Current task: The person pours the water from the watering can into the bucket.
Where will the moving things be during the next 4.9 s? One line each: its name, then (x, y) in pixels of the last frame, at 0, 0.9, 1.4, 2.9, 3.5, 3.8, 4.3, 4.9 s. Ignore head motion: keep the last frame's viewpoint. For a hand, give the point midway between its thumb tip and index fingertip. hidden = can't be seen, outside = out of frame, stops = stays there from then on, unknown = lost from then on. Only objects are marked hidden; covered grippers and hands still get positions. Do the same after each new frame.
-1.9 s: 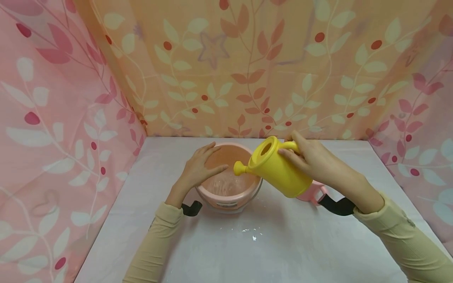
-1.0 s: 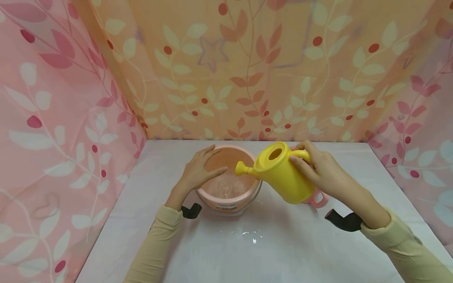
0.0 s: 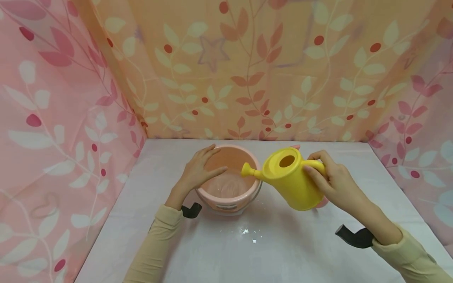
yellow watering can: (294, 179) (302, 187) (305, 192) (321, 179) (338, 169) (345, 165) (354, 161) (358, 162)
right hand: (308, 168) (322, 181) (330, 186) (354, 189) (368, 183) (375, 179) (383, 176) (383, 175)

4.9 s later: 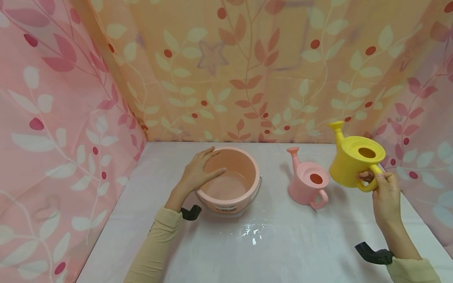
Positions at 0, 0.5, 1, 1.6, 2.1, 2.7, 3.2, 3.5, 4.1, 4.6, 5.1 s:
yellow watering can: (355, 163) (354, 163) (351, 165) (349, 166) (348, 169) stops
right hand: (379, 175) (372, 174) (366, 175) (362, 176) (362, 177) (365, 179) (364, 180) (360, 181) (367, 182) (368, 186) (364, 190)

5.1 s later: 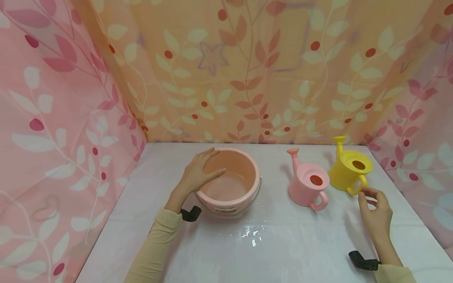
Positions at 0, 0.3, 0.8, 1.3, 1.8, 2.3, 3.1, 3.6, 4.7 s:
right hand: (364, 192) (358, 195) (342, 196) (333, 196) (324, 197) (319, 198) (319, 197) (318, 197) (323, 196)

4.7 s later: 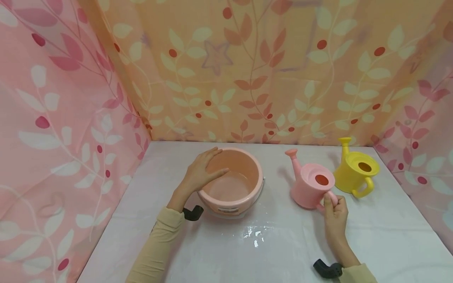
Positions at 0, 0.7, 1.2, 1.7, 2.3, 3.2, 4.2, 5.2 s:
pink watering can: (312, 186) (314, 184) (313, 183) (312, 183) (307, 186) (298, 193) stops

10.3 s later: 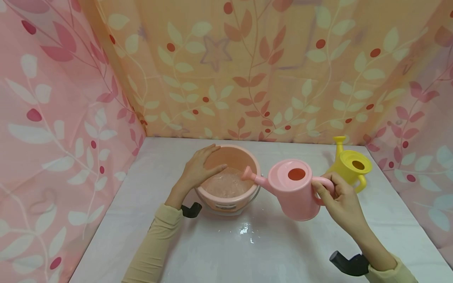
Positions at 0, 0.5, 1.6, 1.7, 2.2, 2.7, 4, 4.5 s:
pink watering can: (294, 189) (295, 189) (293, 188) (293, 187) (290, 186) (289, 185) stops
right hand: (314, 186) (315, 186) (312, 183) (311, 182) (309, 181) (307, 180) (303, 177) (302, 176)

